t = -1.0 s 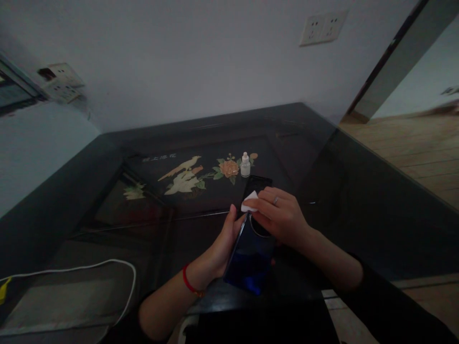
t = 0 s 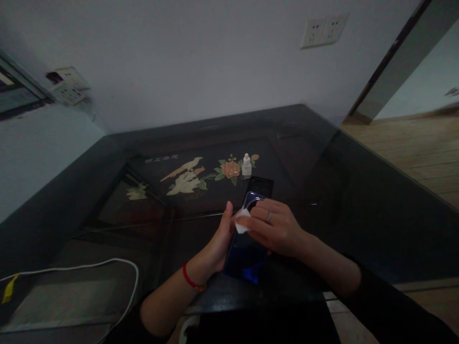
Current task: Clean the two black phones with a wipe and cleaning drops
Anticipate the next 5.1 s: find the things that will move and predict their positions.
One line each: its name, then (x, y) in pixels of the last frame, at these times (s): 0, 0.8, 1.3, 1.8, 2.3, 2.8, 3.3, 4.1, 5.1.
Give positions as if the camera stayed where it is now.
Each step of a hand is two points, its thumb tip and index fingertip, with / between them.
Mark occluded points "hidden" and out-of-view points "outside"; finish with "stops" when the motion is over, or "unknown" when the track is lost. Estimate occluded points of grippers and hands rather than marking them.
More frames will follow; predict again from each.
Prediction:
dark blue vivo smartphone: (247, 248) (246, 236) (246, 239) (244, 244) (239, 231) (247, 242) (245, 238) (244, 240) (247, 242)
white wipe: (242, 221) (264, 193) (276, 194) (255, 218) (270, 205) (272, 197) (269, 197) (249, 223) (264, 205)
left hand: (233, 202)/(261, 208) (225, 199)/(258, 203) (235, 204)/(260, 201) (239, 208)/(258, 201) (217, 195)/(249, 193) (229, 206)/(255, 197) (232, 208)/(253, 196) (235, 206)/(257, 195) (237, 215)/(259, 199)
right hand: (246, 221)/(240, 221) (263, 201)/(257, 199) (266, 194)/(264, 196) (251, 223)/(245, 225) (264, 211)/(260, 212) (265, 200)/(259, 200) (264, 204)/(258, 203) (252, 226)/(247, 228) (262, 210)/(254, 208)

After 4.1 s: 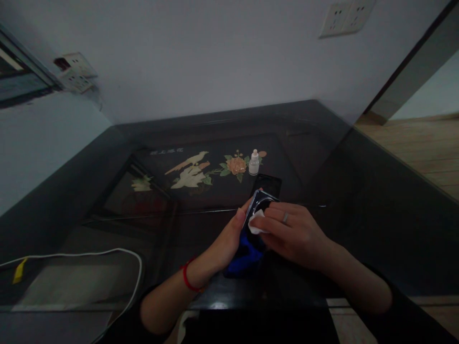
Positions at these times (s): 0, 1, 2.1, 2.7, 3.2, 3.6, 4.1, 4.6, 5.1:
dark blue vivo smartphone: (250, 240) (253, 243) (249, 234) (249, 244) (247, 216) (240, 216) (231, 216) stops
white wipe: (257, 223) (274, 205) (261, 186) (248, 217) (231, 256) (224, 253) (239, 263) (226, 261) (263, 255)
left hand: (242, 204)/(264, 194) (245, 214)/(267, 198) (247, 205)/(264, 211) (250, 209)/(264, 209) (247, 201)/(255, 194) unknown
right hand: (260, 226)/(254, 228) (271, 210)/(262, 207) (251, 192)/(250, 193) (243, 224)/(238, 225) (233, 261)/(232, 259) (227, 250)/(227, 251) (242, 254)/(237, 255) (226, 254)/(218, 251) (262, 258)/(244, 252)

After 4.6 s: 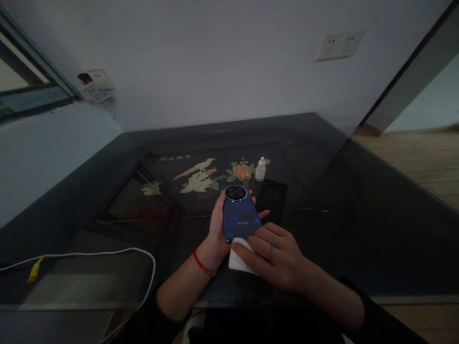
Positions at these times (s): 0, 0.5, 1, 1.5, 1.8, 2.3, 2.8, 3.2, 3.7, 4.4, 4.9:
dark blue vivo smartphone: (240, 216) (243, 218) (243, 227) (244, 228) (245, 231) (249, 238) (254, 239) (256, 234) (267, 211) (271, 218) (268, 211)
white wipe: (241, 257) (277, 250) (283, 202) (284, 200) (273, 253) (291, 223) (309, 201) (308, 197) (296, 185) (295, 191) (293, 181)
left hand: (227, 191)/(248, 189) (233, 195)/(256, 195) (239, 195)/(263, 201) (237, 195)/(262, 205) unknown
right hand: (241, 250)/(233, 248) (274, 253)/(258, 247) (275, 206)/(265, 203) (276, 205)/(267, 202) (277, 260)/(256, 251) (283, 225)/(273, 220) (298, 199)/(289, 203) (300, 191)/(291, 197) (284, 177)/(283, 186) (281, 193)/(273, 193) (283, 181)/(275, 182)

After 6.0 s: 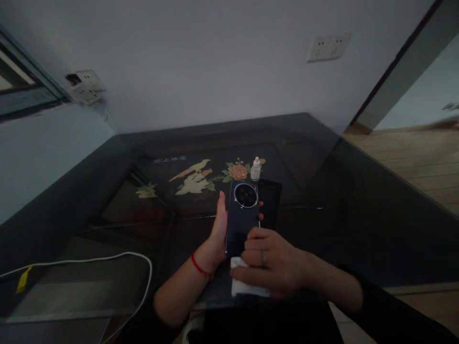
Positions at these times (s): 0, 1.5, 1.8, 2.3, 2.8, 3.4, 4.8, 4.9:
dark blue vivo smartphone: (242, 219) (250, 203) (265, 200) (272, 200) (267, 205) (261, 206) (249, 194) (250, 194)
white wipe: (245, 278) (312, 199) stops
black phone case with chain: (270, 204) (270, 204) (264, 204) (256, 206) (251, 208) (259, 209) (250, 196) (251, 196)
left hand: (222, 193)/(261, 205) (250, 208)/(242, 182) (249, 196)/(245, 180) (251, 203)/(253, 196) (253, 204)/(251, 190) (261, 205)/(249, 185) (249, 194)/(234, 175) (249, 195)/(234, 175)
right hand: (243, 283)/(233, 277) (254, 204)/(255, 183) (269, 194)/(278, 172) (275, 192)/(283, 171) (268, 198)/(277, 174) (264, 202)/(272, 175) (265, 213)/(260, 212) (265, 213)/(261, 212)

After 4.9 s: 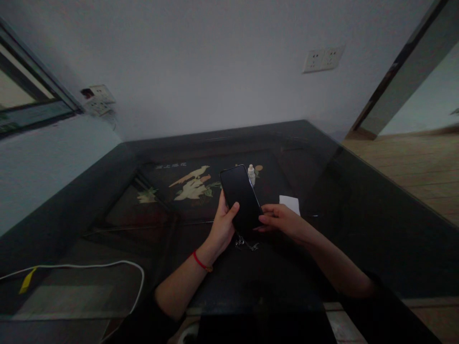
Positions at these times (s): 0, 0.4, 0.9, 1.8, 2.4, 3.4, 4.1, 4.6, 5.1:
dark blue vivo smartphone: (242, 201) (242, 201) (243, 198) (265, 223) (254, 215) stops
white wipe: (290, 204) (290, 204) (290, 204) (290, 204) (290, 204) (290, 204) (276, 206) stops
black phone case with chain: (242, 203) (241, 203) (242, 200) (264, 224) (253, 217) stops
left hand: (240, 202)/(228, 182) (240, 202)/(227, 183) (239, 201)/(225, 181) (261, 225)/(255, 197) (251, 212)/(244, 193) (249, 214)/(241, 200) (243, 213)/(238, 196) (242, 211)/(236, 196) (257, 241)/(246, 200)
right hand: (256, 219)/(253, 218) (254, 219)/(253, 219) (253, 218)/(255, 219) (276, 190)/(267, 192) (265, 199)/(262, 189) (258, 208)/(260, 196) (276, 203)/(275, 196) (288, 196)/(287, 197) (275, 197)/(272, 194)

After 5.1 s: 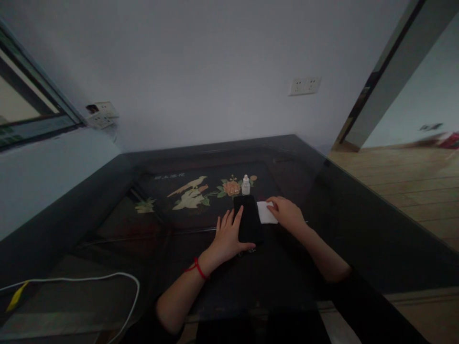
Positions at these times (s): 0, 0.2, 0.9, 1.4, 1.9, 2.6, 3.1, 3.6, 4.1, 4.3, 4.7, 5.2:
left hand: (253, 247)/(241, 207) (252, 247)/(241, 208) (251, 248)/(241, 208) (225, 205)/(229, 206) (230, 209)/(232, 211) (233, 210)/(228, 201) (232, 208)/(229, 201) (232, 209)/(229, 200) (234, 209)/(231, 201) (233, 210)/(232, 201) (235, 210)/(236, 206) (239, 219)/(237, 212)
right hand: (268, 205)/(266, 201) (259, 191)/(257, 187) (261, 205)/(264, 201) (285, 195)/(288, 202) (277, 203)/(280, 207) (265, 209)/(264, 207) (261, 210)/(261, 211) (261, 211)/(260, 211) (260, 212)/(259, 212) (260, 213)/(258, 212) (260, 215)/(258, 214) (264, 216)/(257, 214)

